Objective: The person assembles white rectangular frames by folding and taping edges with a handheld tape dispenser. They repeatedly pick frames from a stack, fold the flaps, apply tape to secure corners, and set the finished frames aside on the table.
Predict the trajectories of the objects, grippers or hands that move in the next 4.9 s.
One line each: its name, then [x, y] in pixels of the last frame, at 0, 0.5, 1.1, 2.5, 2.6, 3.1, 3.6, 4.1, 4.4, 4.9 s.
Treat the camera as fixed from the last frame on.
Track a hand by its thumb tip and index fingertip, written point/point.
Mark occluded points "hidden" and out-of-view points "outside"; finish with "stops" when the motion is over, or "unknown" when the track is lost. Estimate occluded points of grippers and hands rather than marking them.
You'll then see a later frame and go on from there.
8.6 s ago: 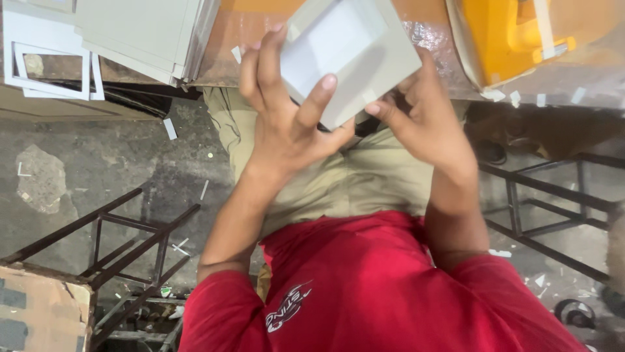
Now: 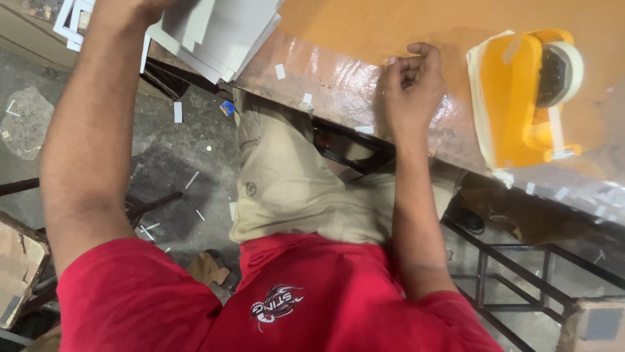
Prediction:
white cardboard frame with window: hidden [275, 47] [344, 61] [357, 88] [360, 86] [367, 89] stops
right hand: [394, 59]/[407, 48] [393, 68]/[375, 59] [371, 93]/[381, 55] [543, 147]/[577, 139] [559, 165]/[580, 158] [580, 174]/[567, 186] [557, 197]/[556, 197] [545, 177]/[569, 178] [555, 182]/[568, 179] [546, 196]/[581, 192]

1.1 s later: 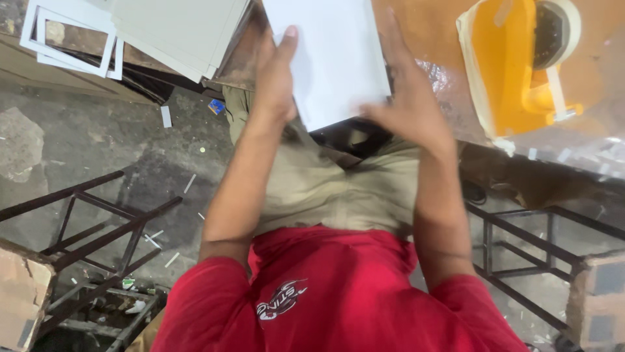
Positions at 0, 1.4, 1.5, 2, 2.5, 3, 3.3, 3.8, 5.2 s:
white cardboard frame with window: [329, 54] [346, 80] [349, 77] [357, 79] [357, 76] [359, 77] [356, 77] [358, 76] [361, 79]
left hand: [294, 34]/[297, 16] [366, 43]/[364, 39] [366, 37]/[369, 28] [368, 38]/[364, 36] [370, 36]/[368, 32] [372, 37]/[369, 33] [372, 37]/[367, 33] [372, 36]/[369, 32] [380, 40]/[374, 32]
right hand: [361, 84]/[366, 43] [544, 115]/[578, 102] [562, 130]/[583, 120] [586, 137]/[573, 151] [563, 162]/[563, 163] [550, 144]/[574, 141] [560, 148]/[574, 143] [553, 163]/[588, 154] [550, 169]/[603, 174]

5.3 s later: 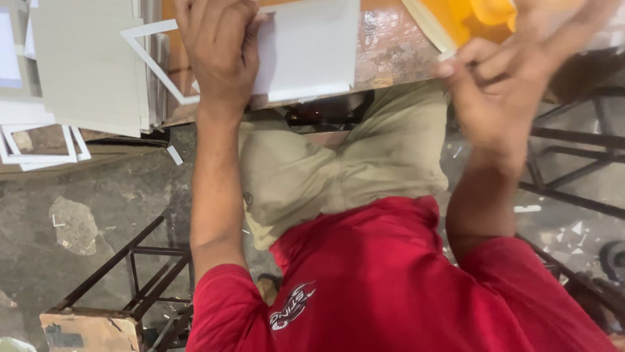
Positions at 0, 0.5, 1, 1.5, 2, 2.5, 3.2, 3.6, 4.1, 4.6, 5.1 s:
white cardboard frame with window: [269, 54] [273, 74] [273, 78] [273, 77] [278, 78] [281, 91] [288, 97] [286, 98] [291, 105] [297, 97] [305, 87]
small piece of tape: [447, 56] [369, 49] [359, 54] [358, 53] [346, 70] hidden hidden hidden hidden hidden hidden
small piece of tape: hidden hidden hidden hidden hidden hidden hidden hidden hidden [380, 38] [384, 51]
left hand: [263, 13]/[250, 14] [255, 56]/[253, 57] [260, 71]/[258, 64] [260, 70]/[259, 68] [260, 74]/[260, 72] [250, 68]/[243, 76] [303, 14]/outside [300, 13]/[298, 4] [299, 18]/[306, 8] unknown
right hand: [490, 48]/[573, 9] [382, 46]/[398, 21] [369, 51]/[389, 64] [364, 51]/[389, 64] [353, 58]/outside [352, 33]/outside [328, 21]/[334, 10] [323, 22]/[326, 20] [322, 14]/[337, 10] [386, 41]/[386, 9] [391, 55]/[401, 13]

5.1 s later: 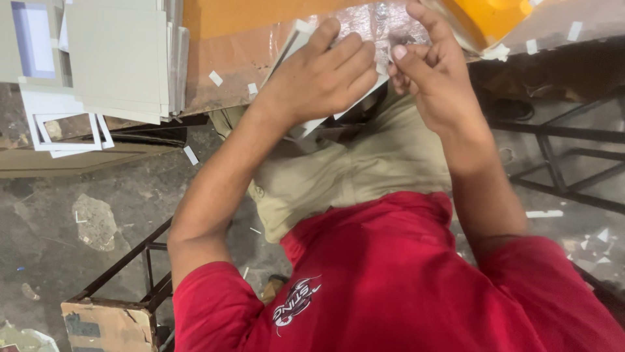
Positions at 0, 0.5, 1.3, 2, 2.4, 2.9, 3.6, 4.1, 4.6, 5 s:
white cardboard frame with window: [312, 83] [302, 79] [321, 84] [342, 100] [344, 102] [336, 102] [349, 95] [352, 90] stops
small piece of tape: [393, 49] [380, 79] hidden hidden hidden hidden hidden hidden hidden hidden
left hand: [353, 72]/[350, 70] [348, 84]/[350, 81] [298, 32]/[304, 17] [305, 22]/[305, 12] [306, 25]/[310, 20] [308, 30]/[313, 19] [306, 18]/[298, 18] [302, 11]/[286, 22] stops
right hand: [399, 52]/[410, 10] [390, 77]/[406, 27] [363, 52]/[373, 33] [331, 23]/[333, 15] [330, 27]/[335, 21] [324, 28]/[328, 22] [544, 53]/[560, 37] [542, 64]/[556, 56] [545, 65]/[557, 65] [570, 47]/[577, 57]

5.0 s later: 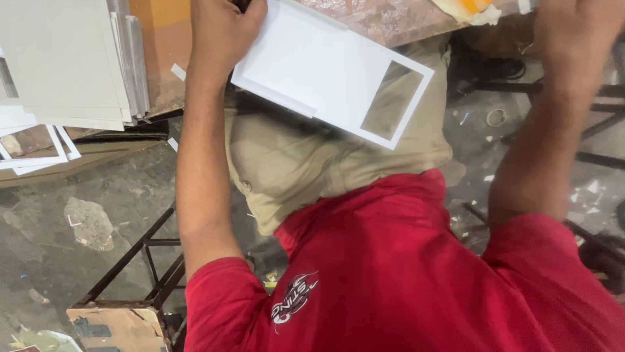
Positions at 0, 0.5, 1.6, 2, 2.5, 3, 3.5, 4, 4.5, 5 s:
white cardboard frame with window: [330, 72] [330, 72] [332, 65] [338, 57] [291, 53] [290, 102] [294, 121] [297, 128] stops
small piece of tape: hidden hidden hidden hidden hidden hidden [342, 82] [316, 104] stops
small piece of tape: hidden hidden hidden hidden hidden [353, 10] [324, 17] [287, 27] [290, 34] [293, 34]
left hand: outside/[248, 10] outside/[247, 12] [310, 14]/outside [285, 53]/[304, 20] [234, 41]/[220, 16] [248, 57]/[222, 38] [279, 101]/[277, 99] [278, 120]/[272, 130] [280, 122]/[276, 130] [285, 119]/[280, 129]
right hand: outside/[575, 7] outside/[564, 13] [513, 40]/[573, 6] [484, 55]/outside [338, 59]/[343, 26] [353, 74]/[350, 35] [359, 71]/outside [336, 97]/outside [334, 99]/outside [332, 100]/[307, 5]

